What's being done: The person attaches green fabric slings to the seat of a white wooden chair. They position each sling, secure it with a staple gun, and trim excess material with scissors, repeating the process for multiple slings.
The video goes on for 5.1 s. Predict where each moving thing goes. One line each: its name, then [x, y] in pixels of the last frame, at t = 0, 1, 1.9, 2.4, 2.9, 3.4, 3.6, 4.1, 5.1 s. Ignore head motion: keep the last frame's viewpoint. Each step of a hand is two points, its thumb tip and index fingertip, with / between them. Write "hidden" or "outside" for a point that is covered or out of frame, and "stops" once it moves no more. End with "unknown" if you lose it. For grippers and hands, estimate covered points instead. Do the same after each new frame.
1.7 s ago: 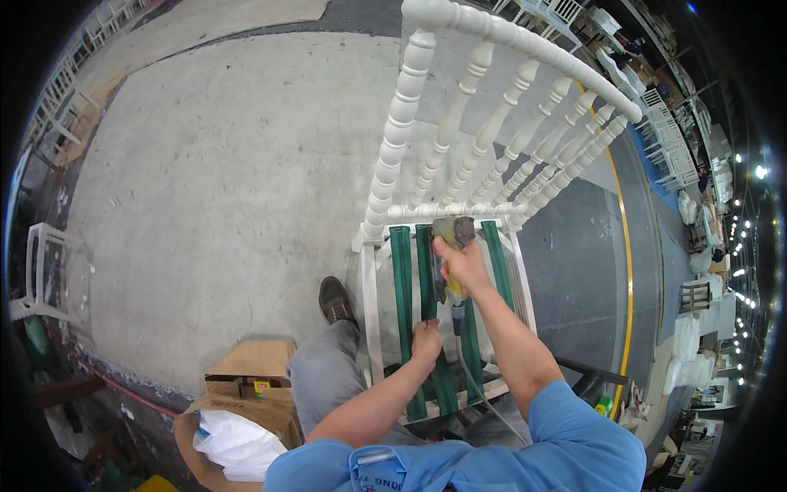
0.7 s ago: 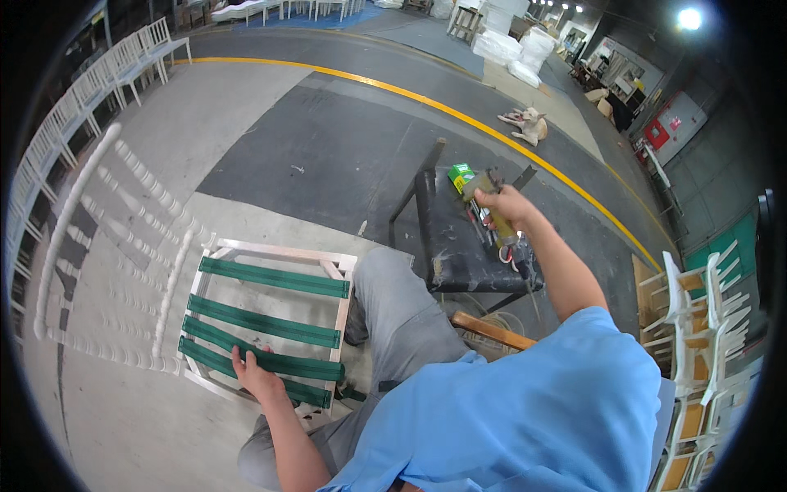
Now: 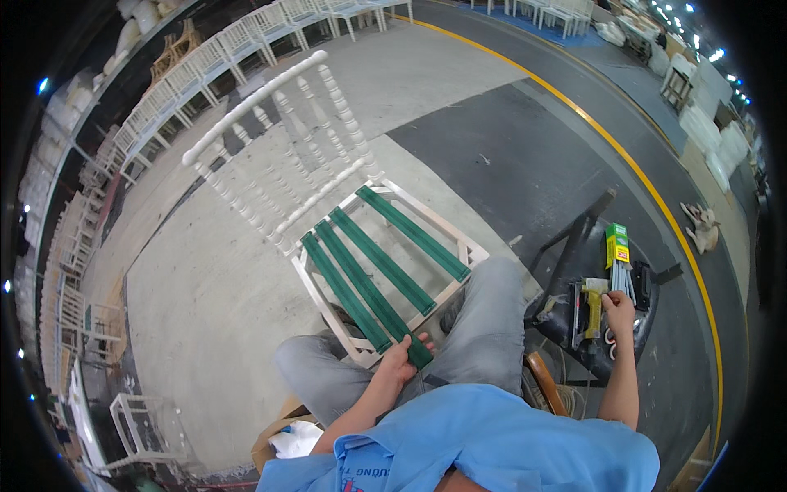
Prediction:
yellow pneumatic staple gun: [592, 305] [591, 323] [591, 323] [591, 323] [591, 323] [591, 323] [591, 323] [591, 323] [592, 300]
green webbing strap: [366, 289] [374, 287] [361, 273] [358, 267] [362, 283] [355, 306] [357, 306] [368, 281] [370, 267]
left hand: [406, 333]/[417, 333] [422, 334]/[433, 334] [412, 323]/[399, 297] [411, 320]/[398, 295] [404, 353]/[415, 357] [397, 338]/[406, 335] [399, 336]/[407, 333] [398, 321]/[403, 318] [404, 312]/[404, 311]
right hand: [602, 296]/[608, 295] [412, 326]/[419, 329] [419, 322]/[423, 335] [406, 298]/[387, 310] [409, 301]/[395, 312] [427, 323]/[415, 333] [426, 322]/[414, 333] [428, 327]/[431, 338] [574, 303]/[581, 286]

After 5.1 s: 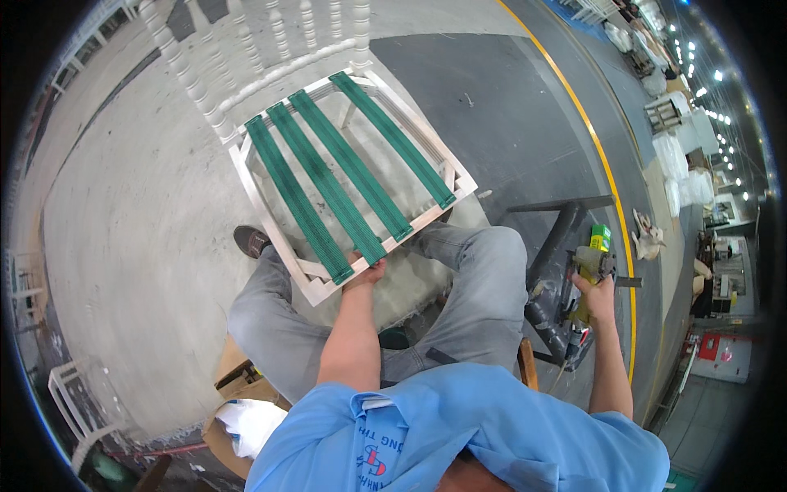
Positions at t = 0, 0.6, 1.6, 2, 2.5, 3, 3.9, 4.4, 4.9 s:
yellow pneumatic staple gun: [589, 278] [407, 259] [402, 264] [454, 258] [412, 257] [397, 252] [607, 263] [581, 299] [575, 303]
left hand: [361, 245]/[363, 244] [357, 239]/[374, 233] [361, 238]/[380, 239] [401, 286]/[402, 274] [351, 222]/[361, 225] [346, 218]/[356, 222] [362, 259]/[363, 253] [360, 275]/[349, 262] [369, 272]/[369, 273]
right hand: [574, 278]/[580, 261] [395, 265]/[401, 257] [391, 271]/[399, 263] [430, 251]/[434, 245] [396, 262]/[402, 253] [390, 263]/[397, 253] [575, 251]/[570, 249] [566, 279]/[554, 288] [572, 324]/[586, 324]

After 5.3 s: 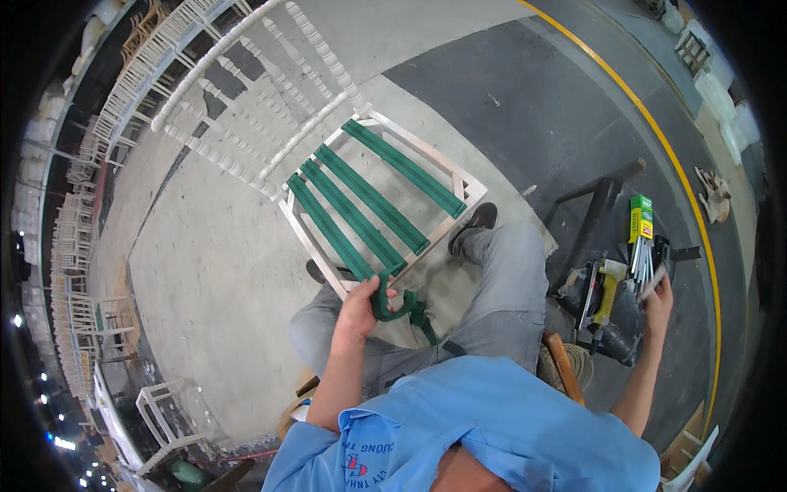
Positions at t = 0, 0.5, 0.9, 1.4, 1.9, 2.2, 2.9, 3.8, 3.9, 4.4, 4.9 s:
red-handled scissors: [653, 283] [426, 255] [417, 259] [618, 275] [635, 308] [633, 316] [633, 316] [633, 316] [633, 316] hidden hidden
green webbing strap: hidden hidden hidden [412, 254] [409, 273] [404, 292] [401, 256] [410, 275] [410, 274] [400, 234] [391, 225]
left hand: [376, 275]/[388, 277] [370, 266]/[378, 270] [365, 266]/[375, 264] [413, 257]/[416, 253] [407, 279]/[407, 281] [404, 304]/[410, 308] [371, 242]/[375, 237] [390, 256]/[384, 247] [393, 254]/[385, 245] [370, 218]/[361, 208] [367, 192]/[356, 177]
right hand: [643, 283]/[652, 267] [450, 260]/[436, 245] [436, 261]/[425, 251] [606, 267]/[624, 268] [632, 303]/[643, 299] [613, 246]/[621, 237] [441, 291]/[437, 276] [410, 245]/[404, 238] [409, 240]/[403, 235] [374, 176]/[373, 176] [358, 159]/[361, 158]

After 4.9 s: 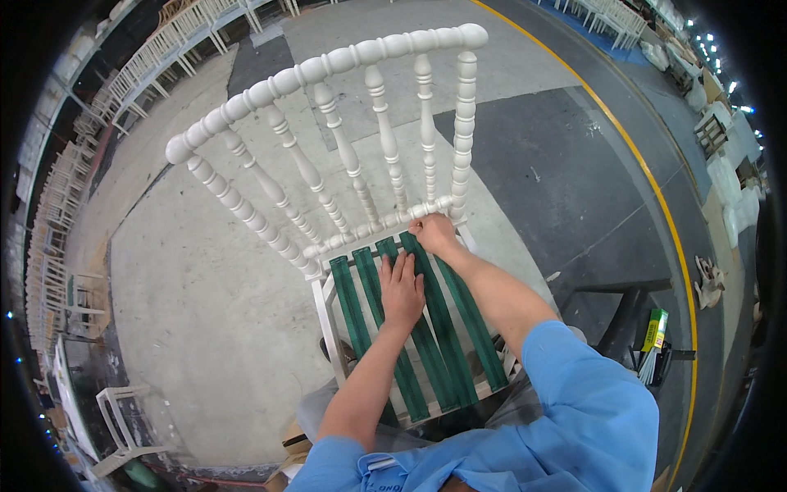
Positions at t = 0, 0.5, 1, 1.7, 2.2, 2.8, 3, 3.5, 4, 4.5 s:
yellow pneumatic staple gun: hidden hidden [619, 393] [591, 334] [420, 257] [419, 257] [417, 256] [411, 255] [409, 259] [414, 255]
green webbing strap: [437, 314] [440, 319] [443, 328] stops
left hand: [420, 274]/[410, 254] [421, 259]/[410, 235] [419, 258]/[409, 233] [420, 259]/[410, 233] [422, 262]/[413, 235] [420, 259]/[405, 243] [418, 256]/[403, 248] stops
right hand: [410, 227]/[412, 226] [448, 236]/[446, 231] [613, 394]/[621, 392] [581, 315]/[580, 303] [420, 238]/[426, 241] [418, 238]/[427, 244] [418, 240]/[424, 242] [414, 242]/[421, 246] [412, 246]/[418, 248] [418, 239]/[423, 243]

